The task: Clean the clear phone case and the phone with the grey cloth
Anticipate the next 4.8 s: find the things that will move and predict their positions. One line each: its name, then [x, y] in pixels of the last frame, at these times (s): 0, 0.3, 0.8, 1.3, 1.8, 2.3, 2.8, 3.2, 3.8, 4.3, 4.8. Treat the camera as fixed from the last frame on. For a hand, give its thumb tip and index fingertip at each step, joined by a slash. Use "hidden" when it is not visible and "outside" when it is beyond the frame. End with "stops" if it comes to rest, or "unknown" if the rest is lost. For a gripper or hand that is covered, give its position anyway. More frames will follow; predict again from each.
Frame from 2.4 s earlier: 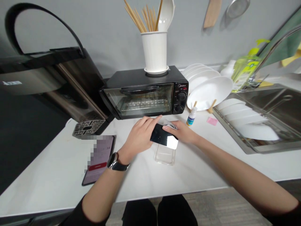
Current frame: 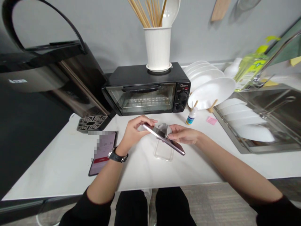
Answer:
pink smartphone with black screen: [163, 139] [162, 127] [160, 132] [154, 126] [158, 132] [164, 130] [167, 134] [168, 132] [168, 133] [171, 131] [167, 131]
grey cleaning cloth: [164, 129] [165, 129] [167, 128] [166, 131] [165, 131] [172, 123] [170, 127] [170, 124] [169, 122] [172, 121] [166, 119]
left hand: [156, 131]/[150, 126] [155, 123]/[151, 119] [156, 122]/[155, 117] [153, 119]/[151, 115] [159, 126]/[157, 120] [166, 135]/[153, 114] [168, 136]/[170, 135] [167, 135]/[168, 137] [167, 135]/[169, 134] [173, 139]/[172, 125] [171, 138]/[170, 123]
right hand: [169, 138]/[163, 138] [168, 127]/[159, 128] [161, 133]/[167, 137] [161, 137]/[163, 137] [160, 134]/[167, 137] [167, 131]/[166, 127] [164, 136]/[166, 135] [165, 136]/[168, 132] [170, 127]/[166, 124] [172, 122]/[168, 120] [173, 123]/[165, 117]

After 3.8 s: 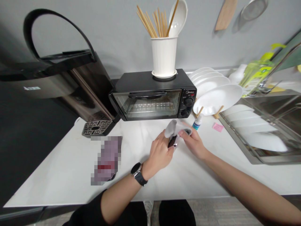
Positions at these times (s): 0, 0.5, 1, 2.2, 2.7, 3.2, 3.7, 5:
pink smartphone with black screen: [174, 140] [176, 138] [173, 137] [169, 139] [169, 137] [170, 131] [175, 132] [174, 132]
grey cleaning cloth: [175, 129] [178, 127] [173, 125] [167, 128] [169, 128] [174, 133] [190, 133] hidden
left hand: [172, 142]/[174, 140] [179, 146]/[178, 131] [178, 145]/[175, 129] [175, 145]/[171, 135] [174, 143]/[168, 133] [169, 140]/[166, 126] [177, 140]/[169, 125] [176, 141]/[167, 125]
right hand: [177, 134]/[172, 130] [178, 129]/[174, 127] [180, 130]/[172, 124] [171, 143]/[166, 122] [169, 139]/[168, 140] [167, 137]/[173, 144] [175, 130]/[175, 130] unknown

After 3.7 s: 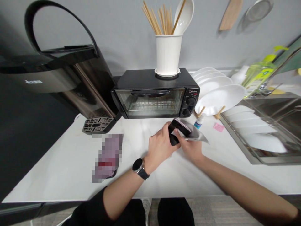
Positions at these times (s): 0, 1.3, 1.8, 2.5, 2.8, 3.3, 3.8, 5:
pink smartphone with black screen: [177, 131] [176, 130] [176, 131] [173, 130] [174, 129] [173, 128] [170, 126] [163, 127]
grey cleaning cloth: [193, 132] hidden [186, 128] [182, 130] [179, 133] [181, 133] hidden [176, 138]
left hand: [178, 139]/[171, 124] [178, 140]/[169, 123] [178, 141]/[169, 125] [174, 139]/[167, 120] [172, 138]/[167, 117] [172, 139]/[167, 115] [172, 137]/[165, 112] [166, 126]/[157, 112]

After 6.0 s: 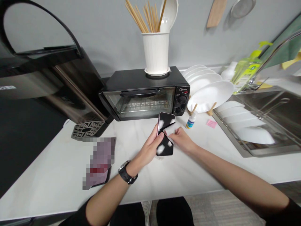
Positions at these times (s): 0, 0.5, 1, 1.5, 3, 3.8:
pink smartphone with black screen: [166, 134] [159, 130] [157, 133] [158, 136] stops
grey cleaning cloth: [171, 129] [176, 125] [160, 138] [158, 131] [159, 131] [161, 127]
left hand: [164, 131]/[164, 120] [154, 126]/[156, 120] [146, 122]/[158, 123] [148, 121]/[161, 121] [144, 120]/[160, 122] [145, 120]/[161, 123]
right hand: [163, 135]/[164, 136] [171, 122]/[170, 127] [155, 164]/[149, 136] [154, 162]/[153, 136] [152, 160]/[154, 138] [156, 151]/[156, 124]

